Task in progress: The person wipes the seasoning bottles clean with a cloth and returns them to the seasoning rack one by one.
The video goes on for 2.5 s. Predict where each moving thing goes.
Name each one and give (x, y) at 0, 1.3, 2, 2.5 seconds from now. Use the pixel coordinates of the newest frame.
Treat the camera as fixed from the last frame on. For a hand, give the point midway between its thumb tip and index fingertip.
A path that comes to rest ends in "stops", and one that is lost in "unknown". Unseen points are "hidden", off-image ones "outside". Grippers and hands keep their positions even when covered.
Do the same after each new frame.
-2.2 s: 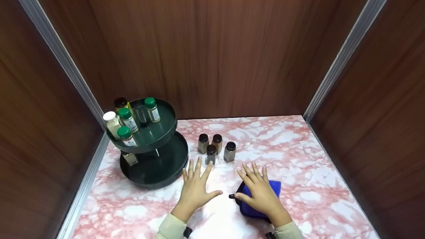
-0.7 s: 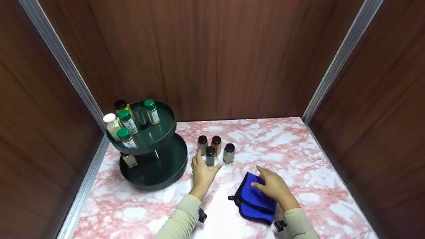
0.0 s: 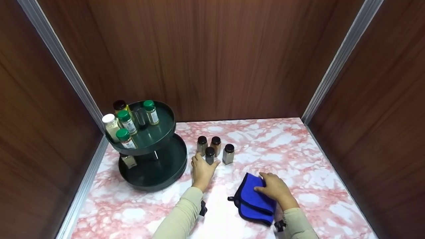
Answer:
black-capped spice jar with dark contents: (210, 156) (209, 156) (217, 168) (223, 182)
blue cloth with black trim: (256, 199) (259, 201) (261, 182) (258, 175)
left hand: (214, 155) (213, 156) (220, 167) (226, 181)
right hand: (260, 177) (263, 188) (267, 172) (265, 167)

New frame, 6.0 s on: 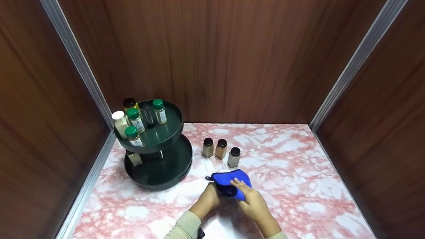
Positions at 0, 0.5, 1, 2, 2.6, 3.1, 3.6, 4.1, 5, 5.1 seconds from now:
black-capped spice jar with dark contents: hidden hidden (224, 192) (230, 188) stops
blue cloth with black trim: (232, 183) (228, 181) (234, 185) (245, 193) (242, 191) (241, 184) (245, 194) (240, 185) (248, 192) (248, 191)
right hand: (238, 187) (229, 186) (237, 188) (249, 185) (246, 183) (247, 175) (248, 185) (245, 178) (253, 185) (254, 185)

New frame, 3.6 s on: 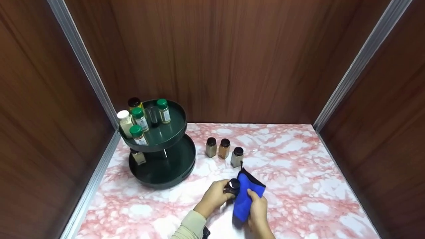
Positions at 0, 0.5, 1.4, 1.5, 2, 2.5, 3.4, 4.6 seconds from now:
blue cloth with black trim: (248, 193) (243, 184) (251, 191) (251, 191) (252, 189) (241, 181) (241, 179) (245, 191)
right hand: (251, 185) (248, 178) (256, 185) (257, 185) (259, 183) (246, 177) (246, 174) (246, 185)

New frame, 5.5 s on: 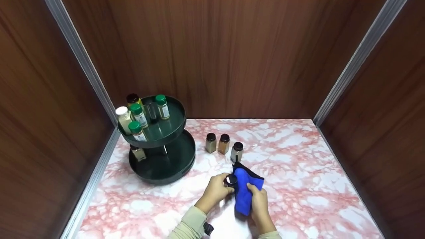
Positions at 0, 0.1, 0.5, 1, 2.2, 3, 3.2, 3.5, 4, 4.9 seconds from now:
blue cloth with black trim: (246, 187) (247, 187) (248, 186) (249, 181) (242, 175) (241, 173) (242, 181) (245, 181) (242, 183) (246, 180)
right hand: (249, 181) (250, 181) (251, 181) (255, 176) (245, 170) (245, 170) (244, 176) (248, 175) (245, 177) (252, 175)

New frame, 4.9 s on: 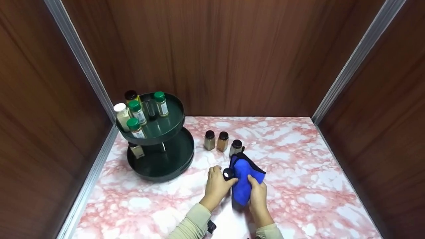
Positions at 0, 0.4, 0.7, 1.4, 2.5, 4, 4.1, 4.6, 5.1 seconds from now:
black-capped spice jar with dark contents: (228, 175) (228, 176) (227, 175) (226, 176) (226, 176) (229, 169) (230, 169) (220, 164) (225, 167)
blue cloth with black trim: (245, 177) (243, 172) (236, 172) (237, 176) (243, 178) (243, 176) (243, 177) (239, 181) (240, 174)
left hand: (233, 171) (232, 175) (231, 176) (230, 176) (230, 178) (235, 166) (235, 166) (225, 160) (229, 162)
right hand: (251, 172) (248, 168) (242, 169) (242, 172) (246, 173) (249, 168) (248, 168) (247, 172) (246, 165)

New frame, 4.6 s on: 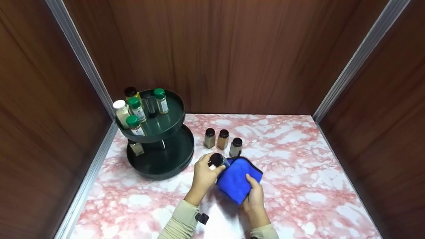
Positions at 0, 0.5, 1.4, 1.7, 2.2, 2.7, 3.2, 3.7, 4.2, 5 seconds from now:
black-capped spice jar with dark contents: (220, 162) (225, 165) (224, 162) (223, 163) (226, 163) (224, 162) (212, 160) (195, 156) (184, 154) (167, 149)
blue cloth with black trim: (239, 179) (240, 172) (238, 176) (245, 171) (238, 175) (242, 178) (242, 177) (244, 178) stops
left hand: (225, 158) (229, 160) (229, 157) (227, 158) (231, 158) (229, 157) (216, 154) (201, 151) (189, 148) (172, 145)

